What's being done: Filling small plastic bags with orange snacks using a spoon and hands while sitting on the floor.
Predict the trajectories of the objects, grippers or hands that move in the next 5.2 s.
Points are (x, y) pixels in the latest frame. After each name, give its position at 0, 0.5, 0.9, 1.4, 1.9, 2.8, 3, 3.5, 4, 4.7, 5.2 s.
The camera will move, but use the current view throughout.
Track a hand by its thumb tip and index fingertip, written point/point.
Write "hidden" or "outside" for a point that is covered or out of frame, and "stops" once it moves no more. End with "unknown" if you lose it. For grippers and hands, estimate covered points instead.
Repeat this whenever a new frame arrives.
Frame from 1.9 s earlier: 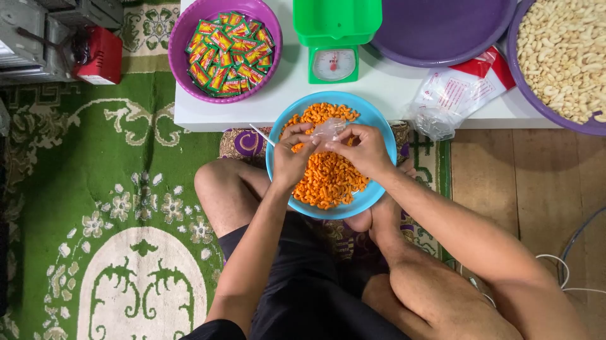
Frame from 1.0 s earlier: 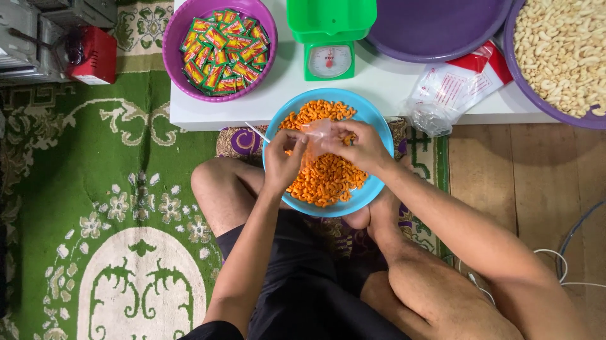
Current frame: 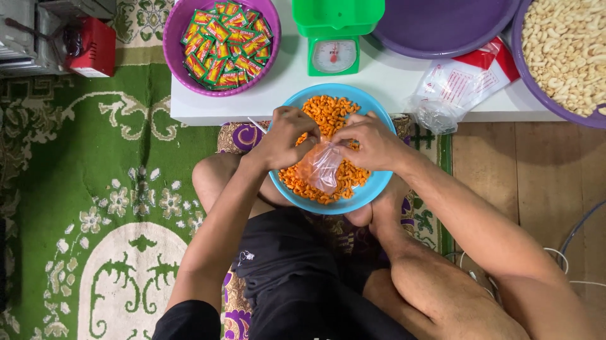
small clear plastic bag: (321, 166) (329, 158) (324, 125) (318, 129) (313, 133) (320, 127) (322, 133) (322, 141) (329, 145) (327, 151) (328, 152)
left hand: (314, 140)/(315, 143) (307, 144)/(319, 146) (322, 131)/(302, 116) (309, 137)/(304, 129) (308, 154)/(307, 163) (308, 147)/(309, 147) (322, 155)/(313, 147) (309, 123)/(312, 122) (309, 139)/(314, 116) (309, 135)/(301, 133) (311, 142)/(315, 130)
right hand: (338, 143)/(336, 146) (343, 132)/(338, 123) (341, 122)/(341, 115) (336, 127)/(339, 129) (341, 140)/(345, 148) (346, 133)/(345, 139) (346, 134)/(340, 135) (342, 134)/(337, 120) (340, 134)/(344, 124) (343, 135)/(342, 130) (341, 135)/(342, 130)

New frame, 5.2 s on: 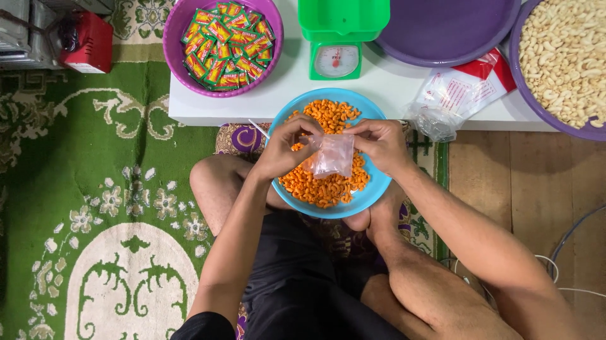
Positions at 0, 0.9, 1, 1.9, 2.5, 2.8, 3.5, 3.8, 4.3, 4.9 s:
small clear plastic bag: (332, 155) (330, 139) (337, 134) (327, 141) (336, 130) (333, 139) (331, 146) (333, 150) (338, 140) (336, 142)
left hand: (316, 145)/(321, 133) (303, 124)/(294, 104) (311, 126)/(299, 111) (308, 134)/(309, 116) (316, 138)/(307, 133) (307, 135)/(309, 134) (310, 132)/(313, 125) (314, 135)/(314, 130) (336, 141)/(335, 126) (340, 141)/(327, 125)
right hand: (346, 138)/(347, 134) (352, 133)/(352, 129) (353, 130)/(354, 127) (359, 155)/(333, 142) (350, 132)/(352, 132) (345, 136)/(345, 131) (357, 132)/(354, 116) (352, 135)/(352, 126) (349, 130)/(353, 131) (353, 126)/(351, 125)

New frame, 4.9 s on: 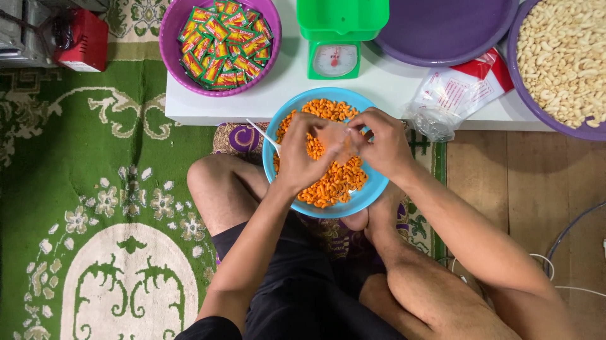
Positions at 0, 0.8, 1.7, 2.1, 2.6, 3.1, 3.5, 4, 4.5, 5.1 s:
small clear plastic bag: (336, 142) (338, 146) (334, 130) (334, 128) (333, 135) (310, 142) (311, 146) (320, 159) (298, 160) (291, 161)
left hand: (340, 140)/(327, 124) (317, 128)/(319, 127) (337, 139)/(324, 124) (325, 139)/(318, 135) (325, 141)/(312, 138) (287, 143)/(288, 137) (287, 148)/(295, 146) (295, 148)/(307, 146) (278, 144)/(297, 144) (269, 143)/(288, 140)
right hand: (353, 125)/(351, 125) (362, 131)/(358, 124) (352, 131)/(350, 131) (349, 137)/(360, 125) (354, 135)/(362, 125) (330, 140)/(339, 130) (329, 152)/(332, 151) (335, 152)/(331, 142) (304, 146)/(302, 140) (300, 149)/(301, 149)

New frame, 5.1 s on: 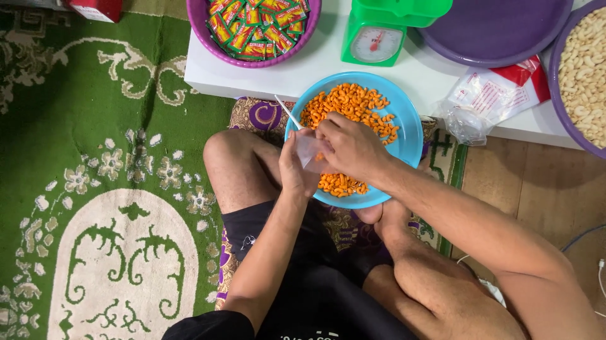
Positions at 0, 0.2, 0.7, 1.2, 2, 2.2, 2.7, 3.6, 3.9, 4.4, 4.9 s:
small clear plastic bag: (312, 153) (314, 147) (310, 140) (309, 149) (319, 129) (328, 126) (329, 126) (318, 147) (313, 155) (277, 155) (293, 147)
white plastic spoon: (289, 112) (289, 112) (289, 112) (289, 112) (289, 112) (289, 112) (289, 112) (289, 112) (289, 112) (271, 106) (384, 121)
left hand: (290, 131)/(309, 129) (292, 131)/(309, 129) (282, 127)/(296, 126) (285, 130)/(293, 128) (288, 128)/(307, 118) (305, 131)/(314, 117) (305, 127)/(314, 114) (297, 120)/(319, 128) (273, 136)/(298, 140) (241, 140)/(267, 149) (260, 136)/(283, 141)
right hand: (324, 141)/(326, 141) (327, 142)/(327, 138) (320, 155)/(324, 151) (332, 145)/(336, 138) (328, 145)/(333, 117) (336, 144)/(330, 127) (350, 131)/(343, 123) (321, 145)/(323, 142) (337, 122)/(332, 107) (290, 122)/(270, 120) (390, 113)/(407, 102)

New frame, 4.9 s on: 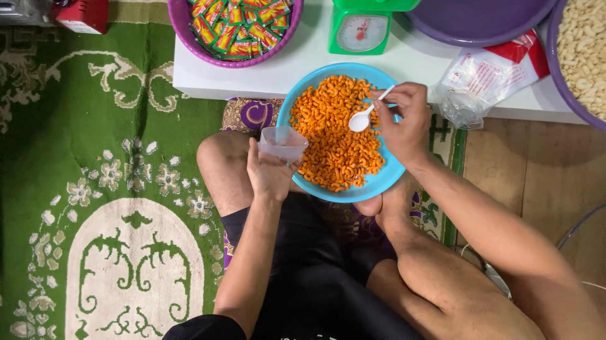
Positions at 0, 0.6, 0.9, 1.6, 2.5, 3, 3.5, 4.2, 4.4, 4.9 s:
small clear plastic bag: (282, 144) (275, 150) (282, 151) (299, 142) (319, 135) (318, 135) (320, 137) (304, 143) (294, 147) (296, 150)
white plastic spoon: (369, 110) (370, 151) (362, 151) (367, 125) (332, 133) (331, 137) (331, 135) (357, 110) (370, 102) (362, 112)
left hand: (248, 136)/(273, 140) (245, 142)/(266, 146) (251, 142)/(270, 148) (265, 132)/(288, 137) (291, 122)/(313, 126) (286, 119)/(306, 122) (293, 122)/(304, 128) (285, 135)/(298, 130) (279, 134)/(290, 135) (282, 135)/(292, 139)
right hand: (375, 102)/(392, 89) (372, 137)/(372, 135) (369, 140)/(368, 136) (391, 108)/(392, 105) (343, 129)/(339, 128) (340, 133)/(335, 131) (341, 131)/(338, 127) (378, 98)/(377, 93) (384, 94)/(383, 90) (375, 108)/(375, 104)

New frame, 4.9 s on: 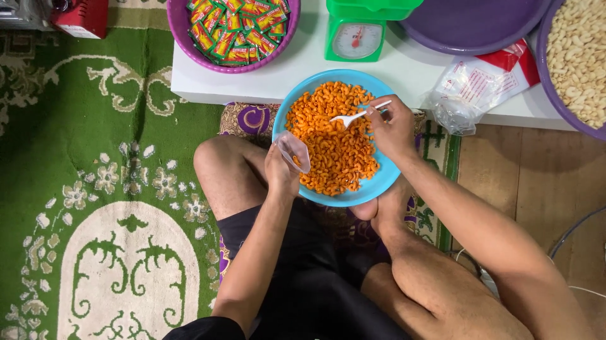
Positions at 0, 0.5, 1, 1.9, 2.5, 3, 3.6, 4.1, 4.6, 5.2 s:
small clear plastic bag: (293, 151) (297, 148) (296, 144) (306, 139) (313, 131) (310, 131) (314, 133) (306, 138) (290, 143) (287, 142)
white plastic spoon: (358, 115) (365, 111) (370, 109) (354, 112) (324, 133) (334, 141) (334, 145) (357, 111) (349, 116) (349, 120)
left hand: (279, 136)/(288, 141) (282, 131)/(294, 138) (279, 133)/(292, 134) (285, 134)/(290, 128) (290, 135)/(293, 128) (283, 132)/(289, 124) (288, 128)/(297, 122) (278, 133)/(287, 126) (263, 139)/(272, 134) (261, 139)/(269, 133)
right hand: (371, 111)/(371, 107) (383, 105)/(383, 100) (389, 104)/(390, 99) (380, 105)/(381, 100) (341, 134)/(336, 136) (347, 138)/(344, 140) (347, 136)/(341, 142) (374, 105)/(373, 105) (362, 110)/(361, 106) (365, 114)/(363, 109)

